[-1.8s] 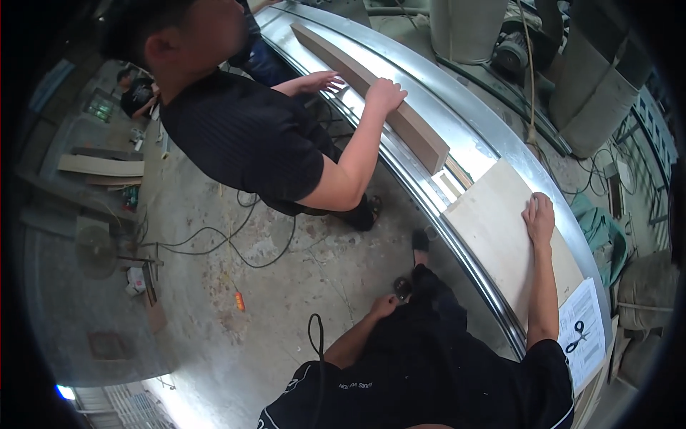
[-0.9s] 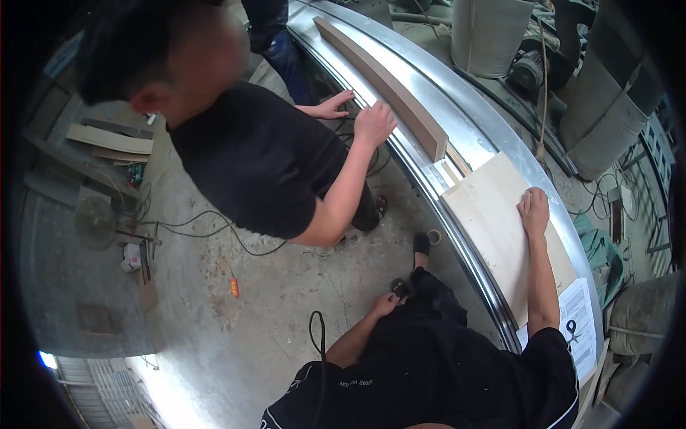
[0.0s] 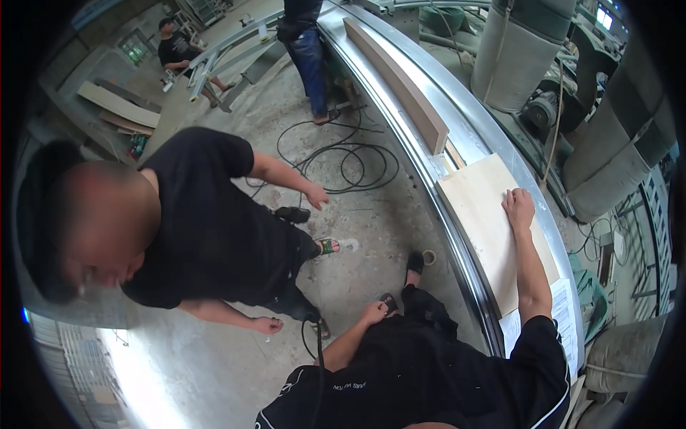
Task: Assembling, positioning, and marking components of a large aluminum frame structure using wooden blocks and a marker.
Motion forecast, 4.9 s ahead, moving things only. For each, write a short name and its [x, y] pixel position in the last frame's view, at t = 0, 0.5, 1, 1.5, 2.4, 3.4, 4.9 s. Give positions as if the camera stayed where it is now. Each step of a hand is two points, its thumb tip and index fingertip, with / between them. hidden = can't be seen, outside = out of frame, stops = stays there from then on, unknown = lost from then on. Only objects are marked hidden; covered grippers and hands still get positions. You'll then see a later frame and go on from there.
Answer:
long aluminum sliding table: [463, 163] [463, 163] [462, 157] [461, 153] [458, 148] [453, 131] [450, 128]
left hand: [386, 305]/[386, 303] [386, 309]/[385, 308] [387, 311]/[385, 311] [388, 313]/[386, 313] [388, 323]/[389, 323] [387, 326]/[388, 328] [394, 334]/[392, 337]
right hand: [508, 194]/[513, 195] [464, 234]/[467, 224] [440, 267]/[443, 257] [443, 268]/[444, 261] [441, 259]/[445, 254] [436, 242]/[439, 236] [446, 307]/[448, 296]

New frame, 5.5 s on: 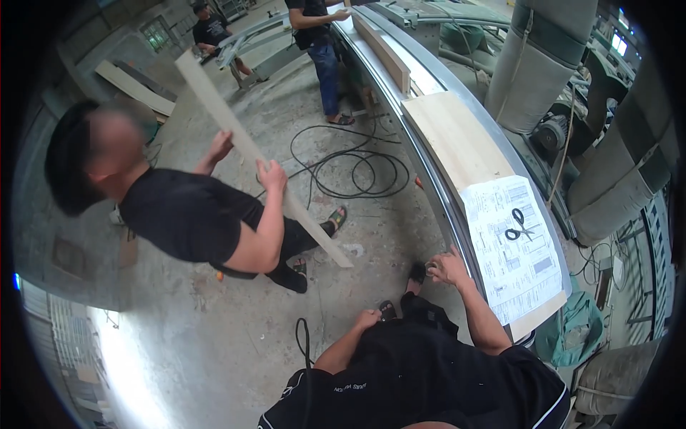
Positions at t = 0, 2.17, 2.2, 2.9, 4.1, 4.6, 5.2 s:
right hand: [430, 271]/[432, 262] [472, 215]/[477, 199] stops

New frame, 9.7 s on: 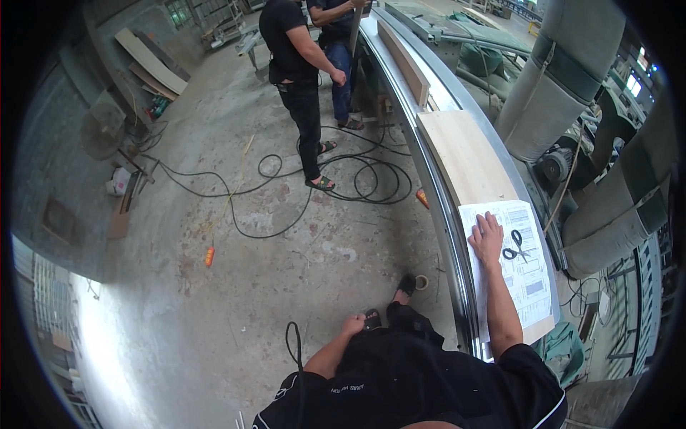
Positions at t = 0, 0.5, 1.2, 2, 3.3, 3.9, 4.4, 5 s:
left hand: [362, 314]/[362, 320] [362, 314]/[363, 320] [362, 313]/[364, 320] [360, 313]/[364, 319] [361, 313]/[365, 320] [360, 312]/[361, 316] [360, 289]/[360, 290] [396, 179]/[396, 178]

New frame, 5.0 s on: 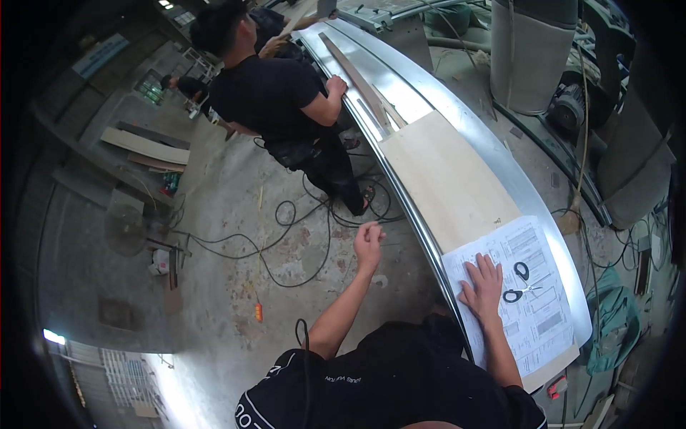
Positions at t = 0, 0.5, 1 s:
left hand: [374, 228]/[377, 225] [441, 166]/[444, 165] [495, 134]/[498, 137]
right hand: [466, 285]/[471, 265] [475, 202]/[476, 188] [496, 160]/[498, 157]

